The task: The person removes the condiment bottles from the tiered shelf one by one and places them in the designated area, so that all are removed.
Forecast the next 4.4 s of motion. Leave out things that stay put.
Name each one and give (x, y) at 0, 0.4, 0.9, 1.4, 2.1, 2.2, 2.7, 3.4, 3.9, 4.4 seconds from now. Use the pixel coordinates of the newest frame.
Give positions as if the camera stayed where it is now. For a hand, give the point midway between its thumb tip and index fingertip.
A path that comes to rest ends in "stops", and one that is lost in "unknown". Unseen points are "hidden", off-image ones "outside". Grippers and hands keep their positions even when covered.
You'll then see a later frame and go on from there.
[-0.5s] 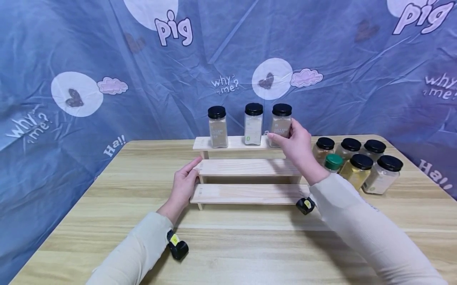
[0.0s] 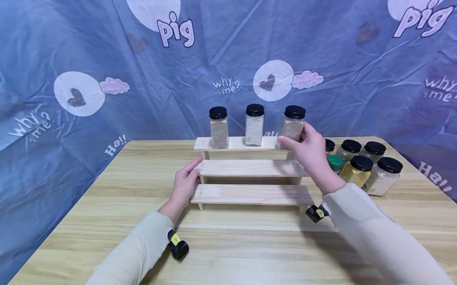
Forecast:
black-lidded jar of gray-brown spice: (291, 127) (306, 132) (326, 143) (342, 158) (351, 180) (352, 183) (347, 188) (342, 191) stops
right hand: (290, 130) (303, 134) (323, 145) (342, 162) (352, 186) (352, 188) (350, 194) (346, 196) (350, 190) (365, 165)

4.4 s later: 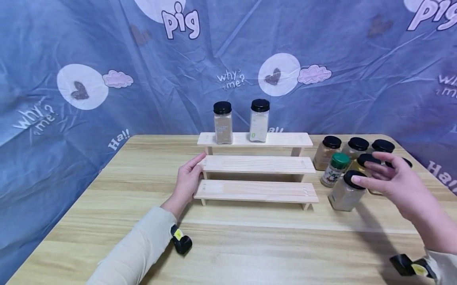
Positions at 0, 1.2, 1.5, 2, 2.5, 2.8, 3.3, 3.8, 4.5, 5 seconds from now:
black-lidded jar of white seasoning: (259, 120) (259, 120) (259, 120) (259, 120) (259, 120) (259, 120) (259, 120) (259, 121) (263, 120) (269, 118)
right hand: (372, 164) (321, 131) (305, 128) (284, 125) (269, 122) (265, 121) (263, 121) (263, 120) (267, 120) (273, 117)

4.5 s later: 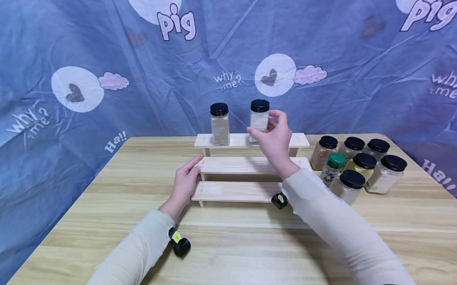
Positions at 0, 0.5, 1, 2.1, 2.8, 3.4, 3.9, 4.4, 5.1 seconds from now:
black-lidded jar of white seasoning: (259, 121) (265, 119) (282, 123) (367, 141) (398, 167) (396, 181) (391, 190) (383, 195) (379, 195)
right hand: (263, 120) (270, 118) (288, 122) (379, 144) (411, 171) (409, 185) (394, 192) (383, 197) (378, 196)

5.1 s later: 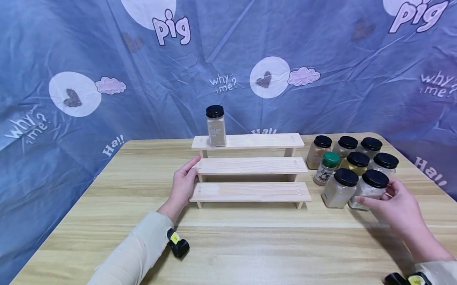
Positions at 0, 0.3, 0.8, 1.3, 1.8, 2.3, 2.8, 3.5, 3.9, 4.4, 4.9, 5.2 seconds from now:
right hand: (371, 192) (371, 190) (377, 180) (386, 162) (366, 138) (333, 131) (304, 127) (267, 127) (251, 124) (231, 122) (220, 121) (217, 121)

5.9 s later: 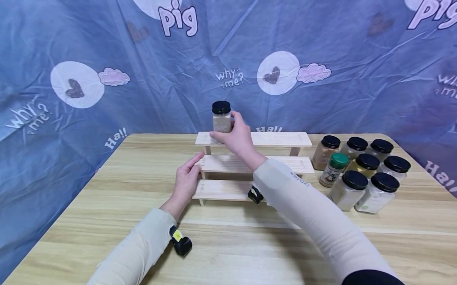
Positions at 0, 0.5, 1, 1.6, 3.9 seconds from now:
black-lidded jar of beige spice: (222, 122) (225, 123) (241, 115) (281, 112) hidden
right hand: (223, 121) (227, 123) (241, 114) (281, 110) unknown

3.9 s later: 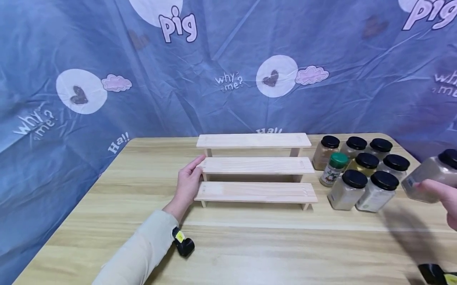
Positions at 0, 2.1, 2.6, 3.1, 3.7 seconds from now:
left hand: (206, 162) (206, 162) (203, 159) (217, 136) (243, 126)

